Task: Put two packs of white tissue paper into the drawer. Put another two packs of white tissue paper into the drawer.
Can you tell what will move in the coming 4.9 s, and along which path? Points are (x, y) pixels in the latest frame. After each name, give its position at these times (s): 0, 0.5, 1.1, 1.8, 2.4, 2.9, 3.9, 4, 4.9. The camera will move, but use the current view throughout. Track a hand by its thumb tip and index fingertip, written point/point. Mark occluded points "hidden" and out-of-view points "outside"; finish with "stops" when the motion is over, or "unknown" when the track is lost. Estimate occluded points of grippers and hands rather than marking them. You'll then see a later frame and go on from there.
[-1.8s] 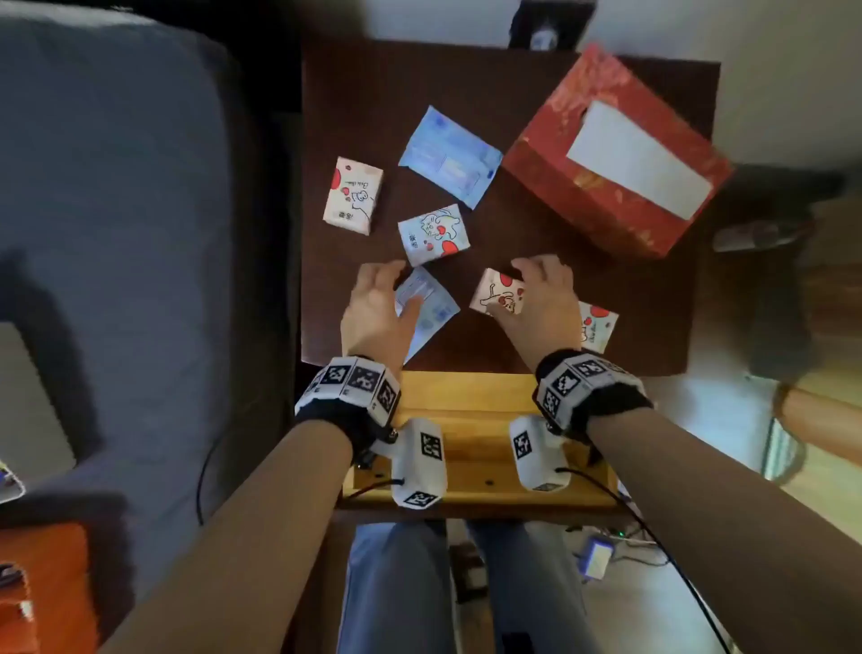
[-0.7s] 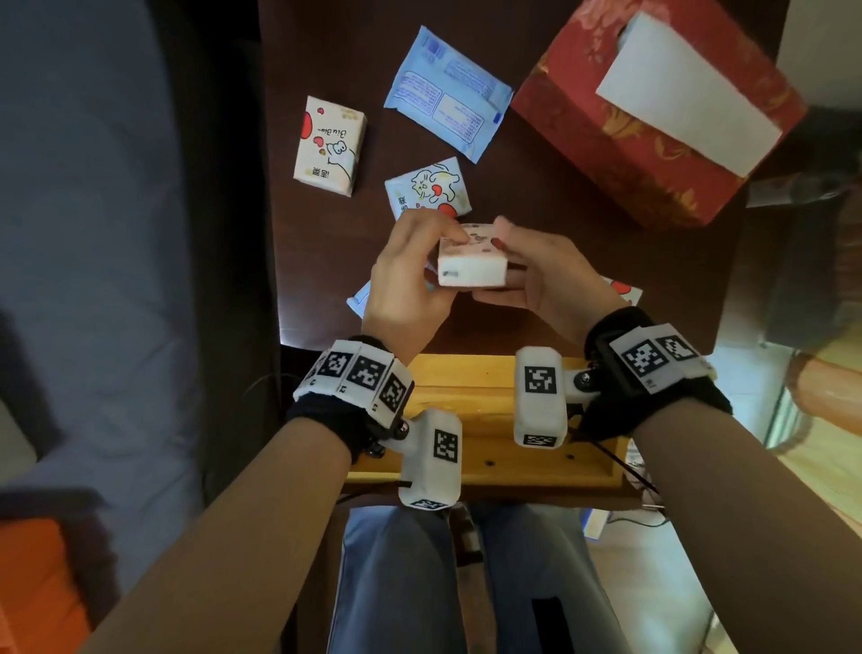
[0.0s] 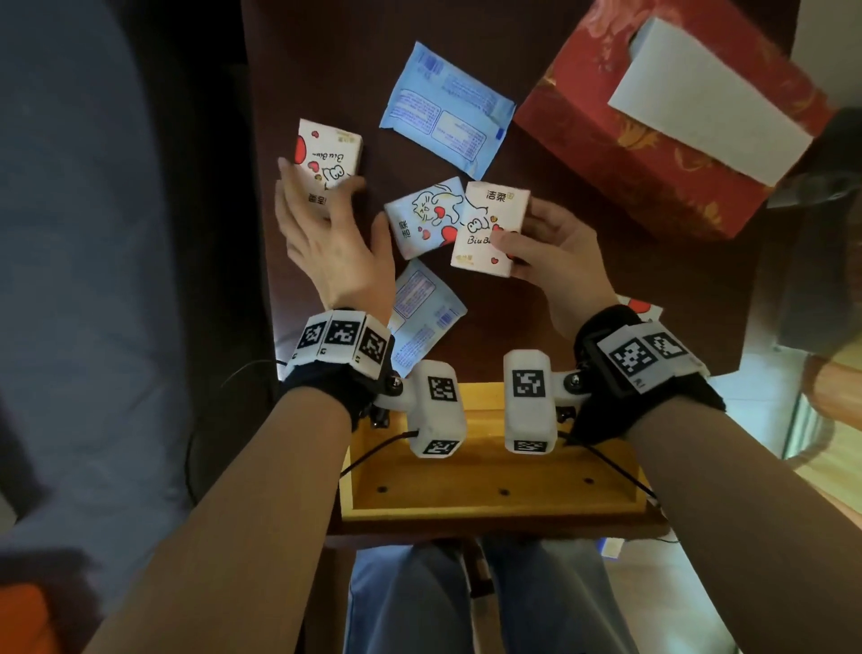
pinkish-white cartoon tissue pack: (490, 229) (492, 250) (500, 372) (464, 465) (459, 448) (409, 448) (412, 458) (412, 458) hidden
pinkish-white cartoon tissue pack: (327, 162) (361, 235) (436, 397) (417, 466) (400, 445) (378, 453) stops
white cartoon tissue pack: (641, 310) (641, 310) (641, 310) (641, 310) (641, 310) (641, 310) (641, 310) (641, 310) (592, 304)
left hand: (381, 221)/(359, 192) (389, 263)/(326, 227) (439, 410)/(386, 360) (415, 465)/(390, 430) (400, 445)/(389, 419) (345, 458)/(329, 442) (345, 460)/(335, 444) (339, 462)/(331, 444) (561, 342)/(548, 319)
right hand: (488, 236)/(507, 200) (489, 254)/(500, 221) (501, 369)/(494, 346) (473, 469)/(470, 448) (465, 446)/(472, 430) (421, 450)/(428, 414) (446, 452)/(436, 420) (449, 452)/(440, 433) (592, 355)/(631, 301)

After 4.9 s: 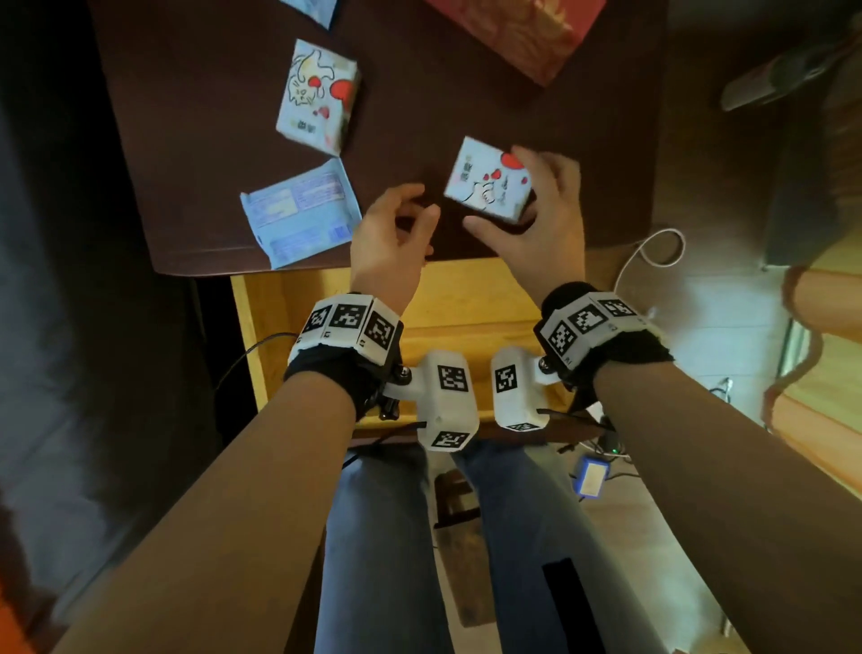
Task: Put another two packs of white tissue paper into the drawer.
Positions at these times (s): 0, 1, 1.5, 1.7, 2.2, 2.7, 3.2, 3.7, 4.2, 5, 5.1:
white cartoon tissue pack: (490, 181) (250, 162) (249, 162) (285, 172) (357, 220) (375, 253) (393, 350) (383, 363) (378, 369) stops
bluish-white cartoon tissue pack: (318, 97) (318, 97) (351, 119) (395, 119) (420, 190) (449, 256) (445, 346) (437, 356) (410, 364) (409, 369) (408, 371)
left hand: (431, 204)/(424, 186) (223, 144)/(225, 156) (226, 145)/(222, 158) (263, 155)/(259, 166) (347, 207)/(340, 212) (365, 249)/(359, 245) (389, 349)/(377, 340) (381, 362)/(364, 353) (316, 371)/(319, 356) (329, 385)/(324, 347) (329, 384)/(322, 347)
right hand: (469, 218)/(513, 158) (316, 128)/(368, 60) (345, 136)/(388, 99) (398, 139)/(414, 103) (409, 211)/(445, 152) (444, 261)/(465, 225) (444, 348)/(453, 323) (442, 353)/(451, 325) (415, 354)/(415, 337) (411, 358)/(402, 338) (408, 361)/(400, 339)

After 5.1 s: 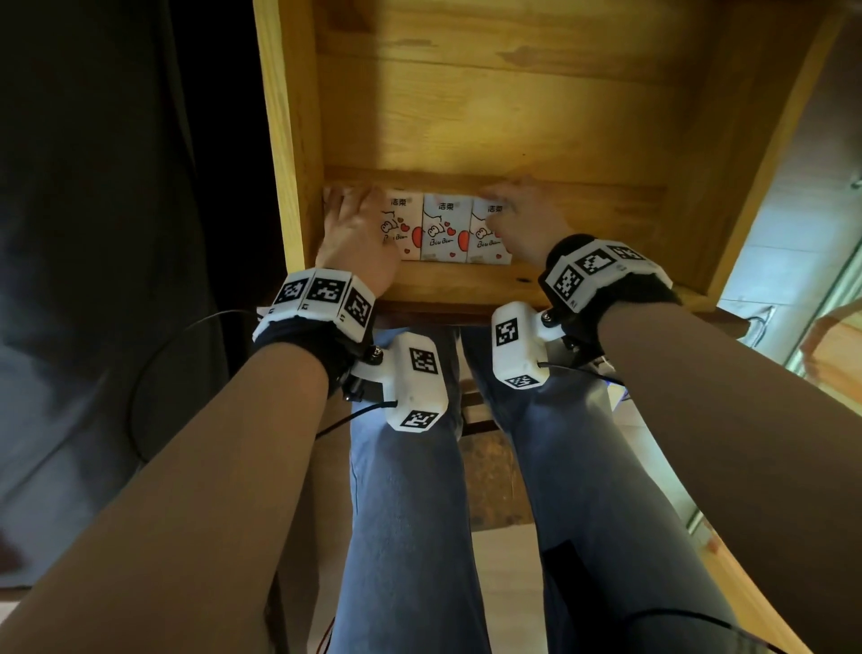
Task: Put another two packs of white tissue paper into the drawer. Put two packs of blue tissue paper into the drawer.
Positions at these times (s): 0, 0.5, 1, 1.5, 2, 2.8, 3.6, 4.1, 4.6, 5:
left hand: (382, 236)/(373, 182) (417, 134)/(448, 99) (479, 9)/outside outside outside outside outside outside outside outside
right hand: (494, 217)/(478, 189) (529, 121)/(513, 116) outside outside outside outside outside outside outside outside

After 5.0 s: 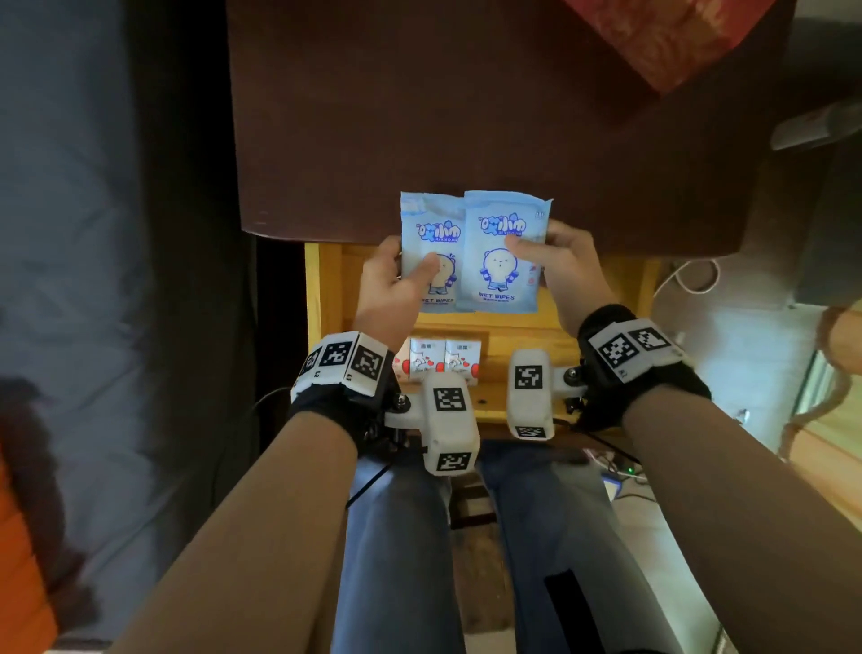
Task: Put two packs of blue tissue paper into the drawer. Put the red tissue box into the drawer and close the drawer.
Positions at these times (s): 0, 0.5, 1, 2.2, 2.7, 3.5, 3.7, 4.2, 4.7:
blue wet wipe packet: (502, 251) (453, 308) (446, 297) (445, 288) (445, 297) (410, 296) stops
blue wet wipe packet: (434, 247) (400, 295) (394, 289) (368, 294) stops
left hand: (436, 253)/(431, 244) (383, 306)/(383, 295) (371, 306)/(364, 282) (309, 314)/(313, 309) (306, 314)/(313, 309) (308, 314)/(314, 308) (312, 312)/(307, 303) (434, 267)/(440, 271) (650, 51)/(611, 66)
right hand: (505, 240)/(498, 234) (451, 301)/(453, 300) (455, 296)/(468, 288) (373, 310)/(388, 304) (451, 298)/(479, 293) (419, 305)/(439, 296) (427, 312)/(444, 302) (504, 316)/(504, 307) (774, 55)/(768, 49)

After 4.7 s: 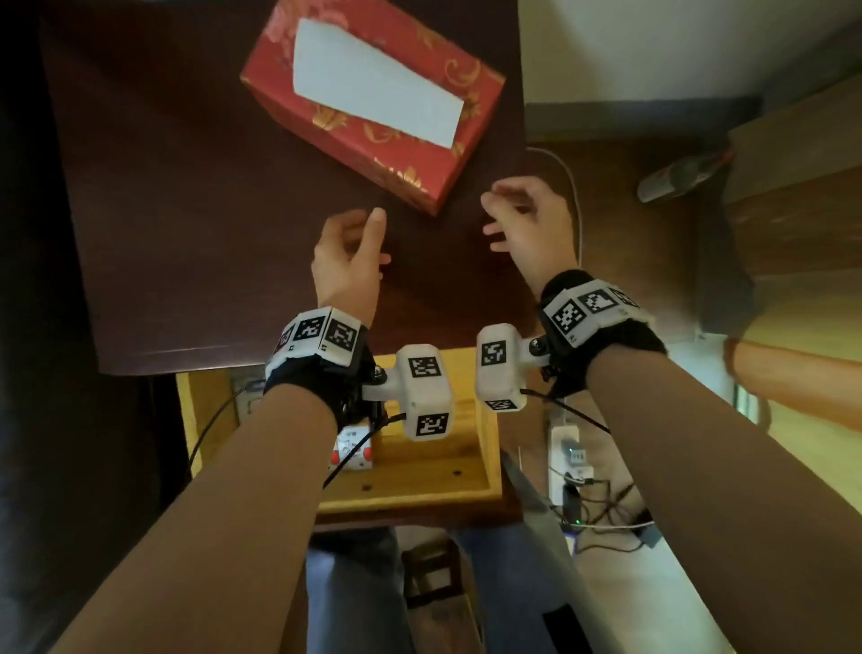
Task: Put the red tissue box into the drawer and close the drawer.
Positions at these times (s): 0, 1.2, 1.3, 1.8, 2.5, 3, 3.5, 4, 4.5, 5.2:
red floral tissue box: (373, 97) (367, 227) (371, 268) (408, 441) (438, 485) (429, 419) (438, 423) (438, 436) (399, 395) (399, 395)
wooden drawer: (343, 438) (343, 438) (343, 438) (343, 438) (343, 438) (343, 438) (343, 438) (343, 438) (339, 423) (333, 388)
left hand: (377, 209)/(369, 213) (355, 292)/(350, 290) (358, 323)/(351, 319) (409, 482)/(376, 431) (438, 478)/(410, 457) (430, 428)/(390, 411) (440, 439)/(406, 411) (438, 454)/(410, 437) (347, 536)/(351, 491) (347, 457)/(340, 424)
right hand: (483, 195)/(490, 185) (436, 294)/(446, 292) (433, 327)/(448, 326) (442, 478)/(458, 432) (474, 481)/(466, 471) (487, 437)/(494, 424) (482, 444)/(485, 437) (493, 448)/(499, 439) (422, 520)/(433, 496) (408, 450)/(421, 427)

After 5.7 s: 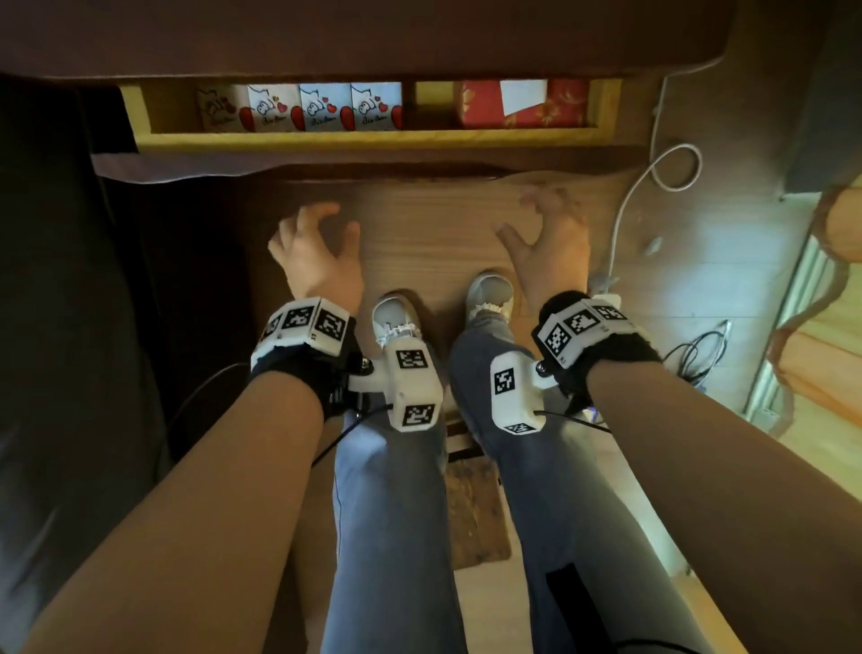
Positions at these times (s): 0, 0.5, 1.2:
wooden drawer: (370, 121) (368, 108) (415, 100)
left hand: (348, 222)/(331, 205) (344, 156)/(336, 172) (341, 102)/(339, 119)
right hand: (501, 222)/(518, 202) (482, 153)/(500, 162) (482, 98)/(498, 116)

